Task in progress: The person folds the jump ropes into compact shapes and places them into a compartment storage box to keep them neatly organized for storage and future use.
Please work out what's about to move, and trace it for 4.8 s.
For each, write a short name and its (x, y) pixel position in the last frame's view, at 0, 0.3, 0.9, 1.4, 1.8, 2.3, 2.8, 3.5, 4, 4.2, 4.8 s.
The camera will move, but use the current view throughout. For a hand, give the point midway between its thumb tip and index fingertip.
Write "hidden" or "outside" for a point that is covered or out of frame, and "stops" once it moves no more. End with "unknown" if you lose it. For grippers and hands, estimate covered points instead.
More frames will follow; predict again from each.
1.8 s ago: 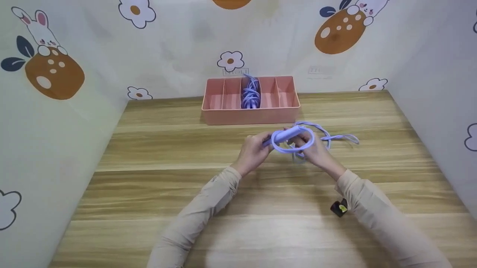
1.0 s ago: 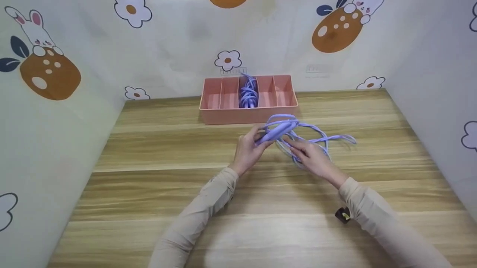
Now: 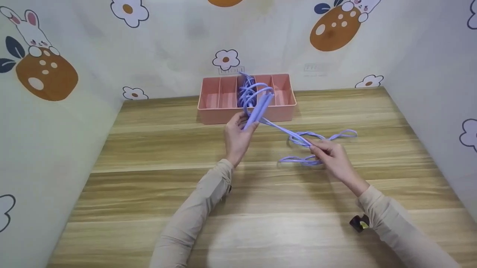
light purple jump rope: (259, 112) (253, 107) (259, 116) (282, 137) (297, 150) (307, 172) (305, 156) (276, 120) (262, 110) (257, 106) (254, 105)
left hand: (251, 119) (246, 116) (250, 125) (260, 143) (274, 148) (294, 166) (290, 155) (267, 128) (254, 118) (250, 113) (244, 112)
right hand: (305, 148) (313, 149) (313, 151) (305, 143) (305, 131) (306, 121) (303, 132) (287, 151) (295, 162) (294, 161) (304, 155)

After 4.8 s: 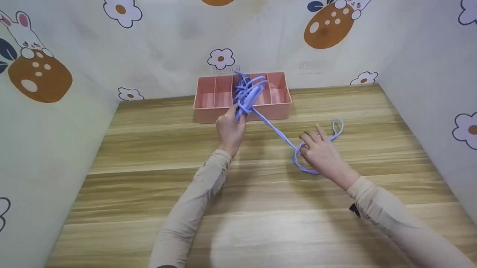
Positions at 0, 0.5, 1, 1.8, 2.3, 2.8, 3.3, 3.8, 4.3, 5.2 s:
light purple jump rope: (249, 103) (253, 108) (262, 118) (298, 149) (307, 157) (289, 131) (273, 124) (248, 111) (235, 113) (240, 116)
left hand: (240, 111) (242, 118) (246, 132) (278, 147) (291, 152) (274, 135) (259, 130) (239, 121) (226, 122) (229, 127)
right hand: (300, 152) (312, 143) (308, 133) (300, 105) (288, 117) (282, 134) (277, 142) (279, 150) (294, 151) (308, 152)

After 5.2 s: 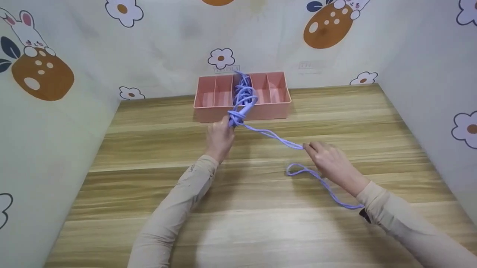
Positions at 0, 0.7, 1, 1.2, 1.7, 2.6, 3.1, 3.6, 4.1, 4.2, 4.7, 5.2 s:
light purple jump rope: (239, 115) (256, 123) (267, 125) (267, 125) (276, 134) (271, 141) (279, 150) (282, 148) (275, 134) (272, 131) (263, 123) (255, 120)
left hand: (229, 126) (241, 129) (248, 128) (250, 128) (258, 134) (253, 138) (261, 147) (265, 145) (260, 135) (258, 133) (249, 128) (240, 126)
right hand: (307, 150) (295, 125) (285, 109) (284, 101) (286, 89) (288, 91) (279, 101) (272, 118) (274, 140) (270, 141) (269, 153) (276, 156)

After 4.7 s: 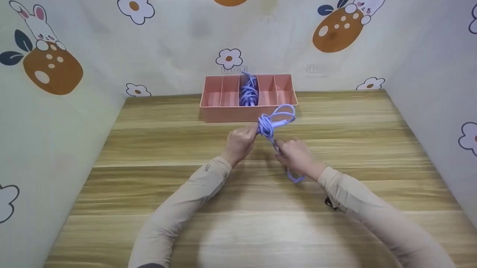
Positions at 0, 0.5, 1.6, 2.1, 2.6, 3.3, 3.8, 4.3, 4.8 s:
light purple jump rope: (270, 125) (262, 121) (268, 126) (278, 135) (285, 142) (294, 155) (292, 153) (288, 142) (276, 126)
left hand: (255, 129) (247, 126) (250, 131) (262, 135) (267, 141) (277, 149) (276, 149) (273, 143) (262, 132)
right hand: (274, 155) (281, 158) (301, 159) (298, 135) (297, 123) (288, 120) (288, 123) unknown

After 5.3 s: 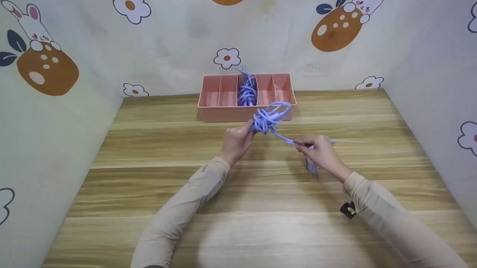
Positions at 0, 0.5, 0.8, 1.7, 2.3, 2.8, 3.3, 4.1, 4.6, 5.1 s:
light purple jump rope: (266, 121) (262, 117) (257, 115) (267, 126) (278, 138) (281, 142) (288, 146) (279, 132) (270, 128) (258, 120)
left hand: (254, 128) (251, 128) (248, 126) (250, 134) (259, 139) (263, 143) (272, 146) (265, 138) (258, 137) (247, 130)
right hand: (292, 147) (284, 163) (288, 167) (294, 143) (292, 114) (284, 110) (281, 114) unknown

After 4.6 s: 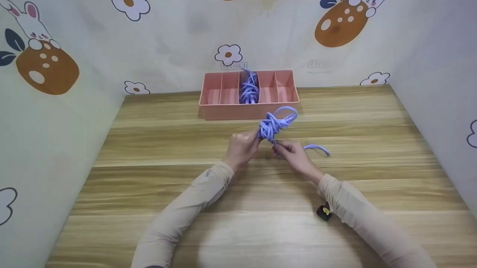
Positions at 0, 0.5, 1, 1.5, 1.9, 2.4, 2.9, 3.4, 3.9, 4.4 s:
light purple jump rope: (272, 127) (260, 118) (249, 111) (252, 116) (260, 123) (275, 137) (290, 156) (298, 159) (287, 140) (273, 127)
left hand: (259, 136) (248, 128) (239, 123) (240, 128) (248, 134) (260, 144) (275, 157) (281, 159) (269, 147) (263, 142)
right hand: (271, 149) (278, 155) (286, 165) (295, 170) (299, 148) (292, 126) (286, 114) (282, 125) (288, 143) (295, 139)

